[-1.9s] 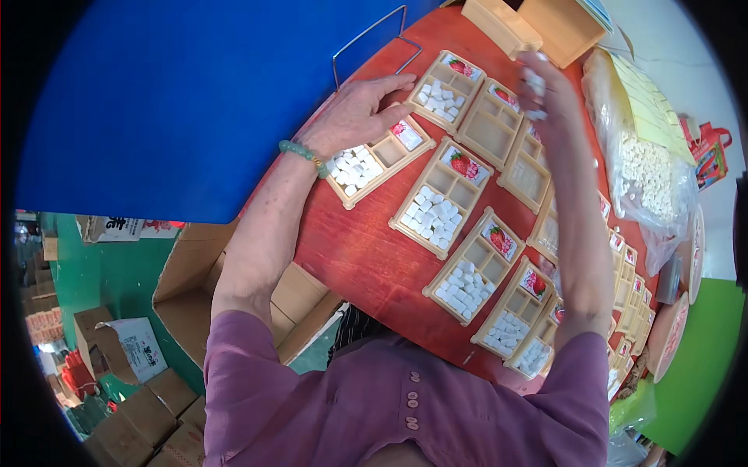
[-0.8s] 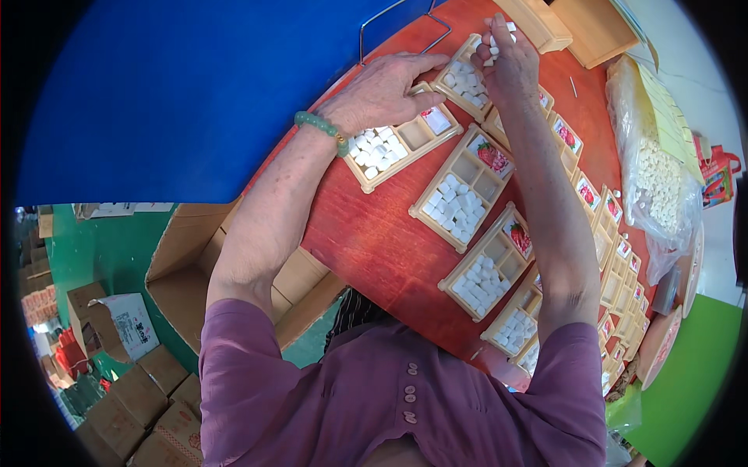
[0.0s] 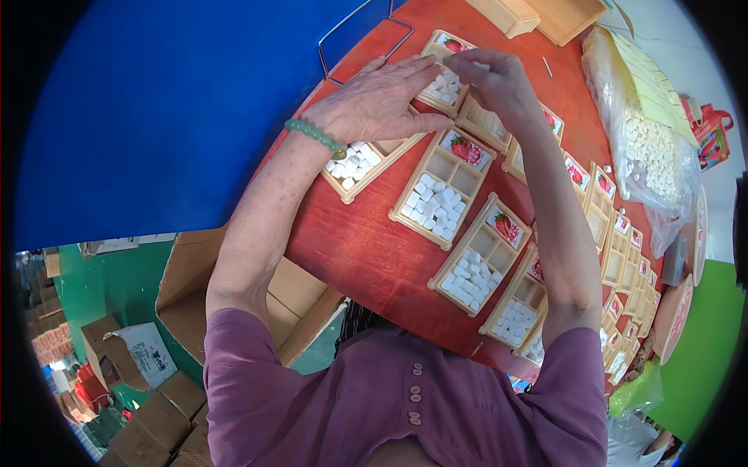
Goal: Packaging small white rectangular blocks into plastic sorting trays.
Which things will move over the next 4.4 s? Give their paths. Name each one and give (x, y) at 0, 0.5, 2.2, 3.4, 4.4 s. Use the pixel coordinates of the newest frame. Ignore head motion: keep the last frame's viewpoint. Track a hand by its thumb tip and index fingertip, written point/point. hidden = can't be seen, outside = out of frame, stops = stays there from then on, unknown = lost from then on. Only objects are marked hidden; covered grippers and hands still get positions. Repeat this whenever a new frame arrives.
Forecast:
handful of small white blocks: (482, 67) hidden hidden (467, 60) (463, 63)
right hand: (451, 62)/(445, 62) (451, 88)/(448, 76) (445, 85)/(448, 75) (448, 71)/(451, 63) (444, 73)/(448, 65)

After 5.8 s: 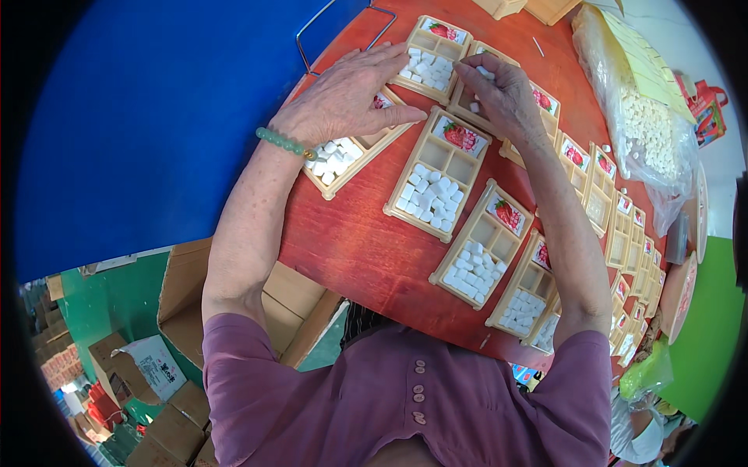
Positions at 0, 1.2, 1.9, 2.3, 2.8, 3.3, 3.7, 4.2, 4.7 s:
handful of small white blocks: (483, 77) hidden (476, 103) stops
right hand: (456, 68)/(457, 72) (421, 66)/(428, 52) (415, 45)/(415, 40) (416, 47)/(417, 41) (419, 47)/(428, 41) (422, 56)/(419, 48) (428, 59)/(419, 51) (418, 107)/(429, 59) (483, 87)/(478, 49)

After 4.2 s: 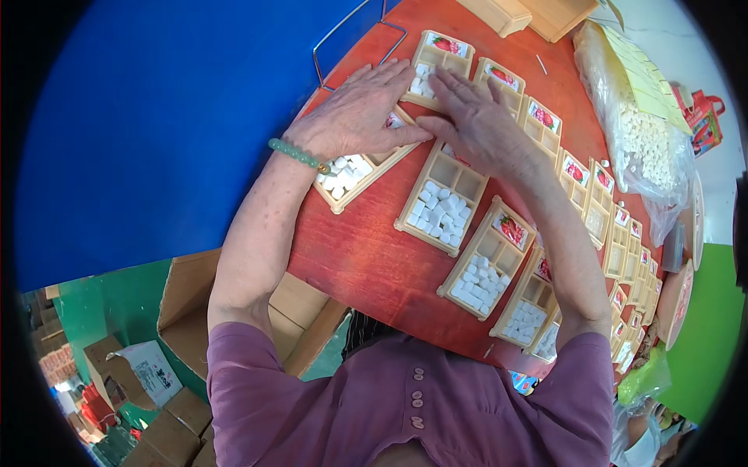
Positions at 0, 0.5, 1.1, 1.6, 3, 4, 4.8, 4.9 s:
right hand: (427, 124)/(438, 76) (490, 106)/(486, 69) (467, 119)/(457, 93) (467, 101)/(470, 93) (447, 70)/(446, 68) (446, 74)/(446, 70) (458, 98)/(445, 71) (494, 106)/(484, 80)

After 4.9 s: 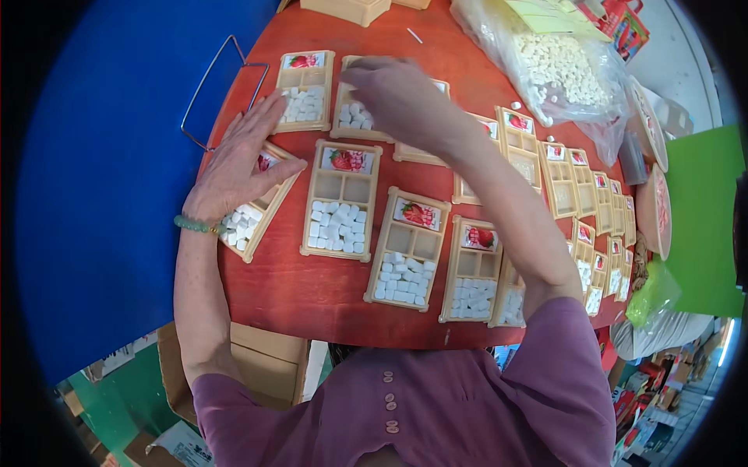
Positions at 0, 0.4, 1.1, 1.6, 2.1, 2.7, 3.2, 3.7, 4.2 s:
small white block: (515, 105) (509, 101) (364, 93) hidden hidden hidden hidden hidden hidden
left hand: (306, 167)/(281, 100) (290, 155)/(267, 96) (301, 162)/(271, 101) (327, 151)/(302, 91) (335, 147)/(317, 93) (320, 146)/(292, 82) (314, 143)/(282, 84) (315, 145)/(290, 86) (311, 136)/(289, 81)
right hand: (365, 100)/(347, 80) (507, 101)/(509, 96) (368, 92)/(367, 89) (368, 103)/(369, 102) (375, 113)/(373, 111) (525, 72)/(524, 66) (533, 90)/(540, 84) (529, 91)/(536, 86) (530, 77)/(534, 74)

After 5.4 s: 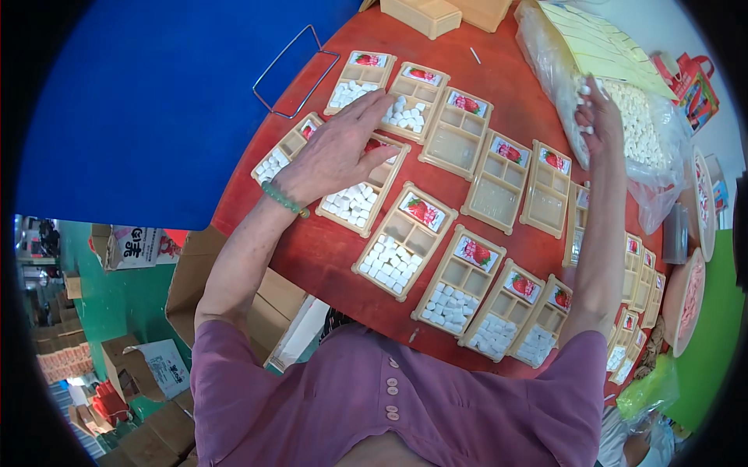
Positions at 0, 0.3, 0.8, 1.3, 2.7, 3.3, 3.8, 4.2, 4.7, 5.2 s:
handful of small white blocks: (586, 103) (457, 71) (409, 70) (408, 76) (454, 138) hidden hidden hidden (449, 143) (449, 143)
left hand: (393, 150)/(387, 99) (400, 143)/(395, 92) (403, 134)/(401, 90) (402, 127)/(390, 101) (362, 127)/(366, 115) (354, 118)/(344, 119) (370, 113)/(364, 114) (369, 123)/(371, 120) (376, 111)/(377, 105) (409, 103)/(407, 95)
right hand: (592, 77)/(590, 88) (457, 39)/(451, 51) (403, 54)/(405, 65) (399, 64)/(403, 71) (454, 144)/(458, 133) (411, 123)/(404, 114) (403, 125)/(401, 123) (431, 144)/(429, 139) (448, 128)/(450, 123) (431, 99)/(437, 92)

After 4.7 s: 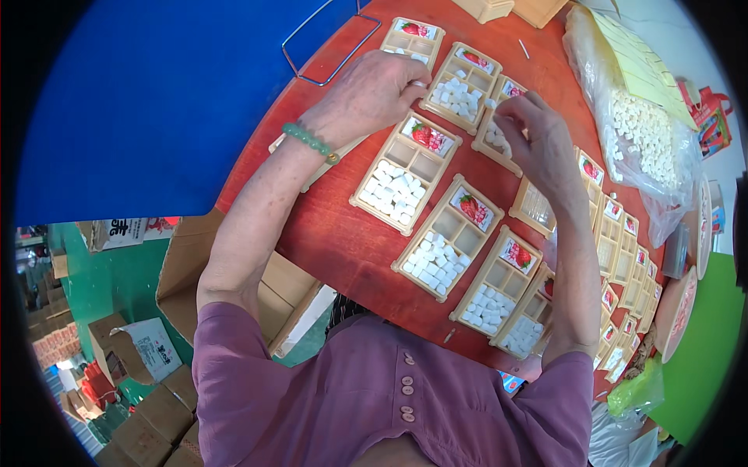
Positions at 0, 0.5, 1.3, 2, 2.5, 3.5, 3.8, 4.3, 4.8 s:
left hand: (422, 90)/(422, 83) (458, 86)/(454, 77) (446, 85)/(454, 77) (433, 80)/(441, 67) (425, 98)/(434, 92) (471, 155)/(466, 89) (472, 159)/(465, 90) (470, 167)/(474, 85) (466, 171)/(451, 91)
right hand: (500, 121)/(502, 116) (479, 85)/(484, 79) (476, 96)/(476, 91) (462, 66)/(464, 61) (476, 60)/(482, 57) (515, 112)/(518, 109) (511, 129)/(512, 122) (517, 130)/(518, 119) (489, 118)/(491, 108)

